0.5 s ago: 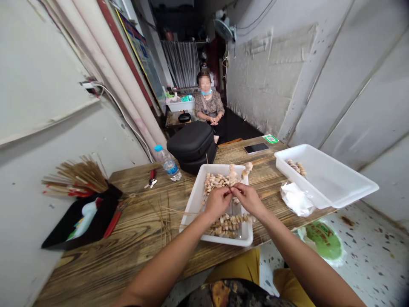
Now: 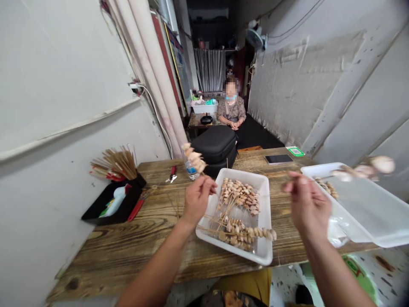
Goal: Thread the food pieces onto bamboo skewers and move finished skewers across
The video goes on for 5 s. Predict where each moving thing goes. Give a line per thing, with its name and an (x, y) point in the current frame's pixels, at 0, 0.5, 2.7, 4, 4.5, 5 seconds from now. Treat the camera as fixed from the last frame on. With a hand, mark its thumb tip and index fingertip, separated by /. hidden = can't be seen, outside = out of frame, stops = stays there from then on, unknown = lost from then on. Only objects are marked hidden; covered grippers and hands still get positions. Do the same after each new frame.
bamboo skewer with pale meat pieces: (355, 172) hidden (273, 220) (248, 217) (253, 216) (258, 215)
bamboo skewer with pale meat pieces: (194, 159) (216, 207) (230, 225) hidden hidden hidden
left hand: (211, 181)/(215, 188) (200, 220)/(203, 221) (216, 224)/(219, 224) (214, 237)/(213, 236) unknown

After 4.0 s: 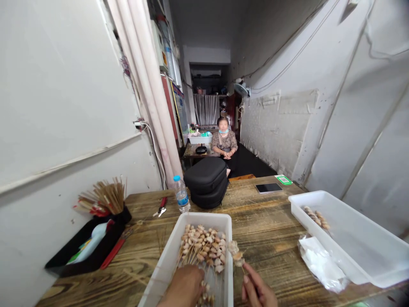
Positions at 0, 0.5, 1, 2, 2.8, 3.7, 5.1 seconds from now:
bamboo skewer with pale meat pieces: (237, 255) (242, 253) (247, 251) (247, 253) (238, 266) (233, 266) (244, 229)
small pale meat piece: hidden hidden hidden hidden (230, 291) (228, 294) (236, 222)

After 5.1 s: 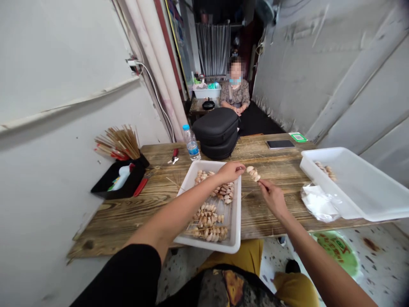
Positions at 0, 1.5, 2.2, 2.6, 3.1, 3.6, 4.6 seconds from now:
bamboo skewer with pale meat pieces: (254, 175) hidden (266, 160) (267, 158) (267, 158) (266, 160) (253, 167)
small pale meat piece: hidden hidden hidden (249, 152) (249, 153) (258, 172) hidden
left hand: (241, 172)/(245, 171) (250, 174)/(253, 166) (258, 185)/(256, 179) (248, 155)/(247, 163) (247, 153)/(246, 162) (253, 172)/(252, 174) (252, 169)/(248, 171)

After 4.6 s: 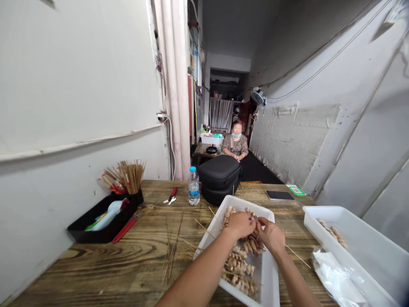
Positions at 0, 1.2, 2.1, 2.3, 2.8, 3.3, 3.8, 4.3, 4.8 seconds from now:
bamboo skewer with pale meat pieces: (255, 218) (254, 220) (257, 217) (261, 211) (260, 211) (258, 210) (255, 212) stops
small pale meat piece: hidden hidden hidden hidden (254, 213) (248, 207) (248, 204) stops
left hand: (254, 220)/(250, 222) (254, 223)/(252, 224) (256, 224)/(257, 221) (261, 237)/(259, 233) (254, 213)/(256, 214) (247, 203)/(247, 205) (248, 200)/(246, 204) (246, 202)/(245, 202) (246, 202)/(246, 200)

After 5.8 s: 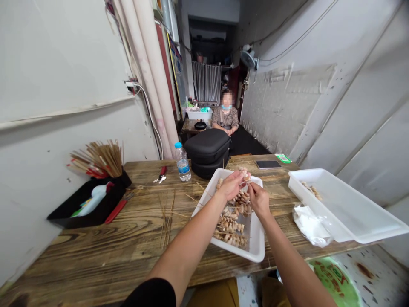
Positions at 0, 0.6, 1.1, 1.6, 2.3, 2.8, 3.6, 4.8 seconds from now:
bamboo skewer with pale meat pieces: (245, 177) (246, 166) (240, 161) (243, 163) (237, 163) (237, 163) (233, 167) (231, 170)
left hand: (245, 174)/(246, 172) (246, 173)/(249, 172) (239, 168)/(242, 168) (244, 170)/(245, 171) (239, 165)/(241, 166) (237, 164)/(239, 163) (236, 165)/(237, 166) (221, 159)/(230, 160)
right hand: (249, 185)/(245, 189) (246, 176)/(243, 185) (239, 171)/(235, 177) (242, 173)/(237, 178) (237, 176)/(232, 178) (236, 176)/(231, 177) (235, 177)/(230, 180) (231, 179)/(227, 182)

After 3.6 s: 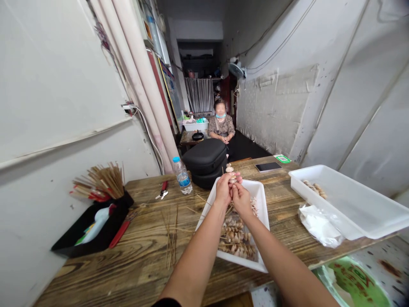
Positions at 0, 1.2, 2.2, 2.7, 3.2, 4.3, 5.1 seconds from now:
left hand: (233, 173)/(235, 174) (218, 168)/(227, 168) (226, 168)/(226, 173) (239, 174)/(239, 175) (238, 173)/(238, 174) (232, 170)/(234, 170) (228, 168)/(231, 170)

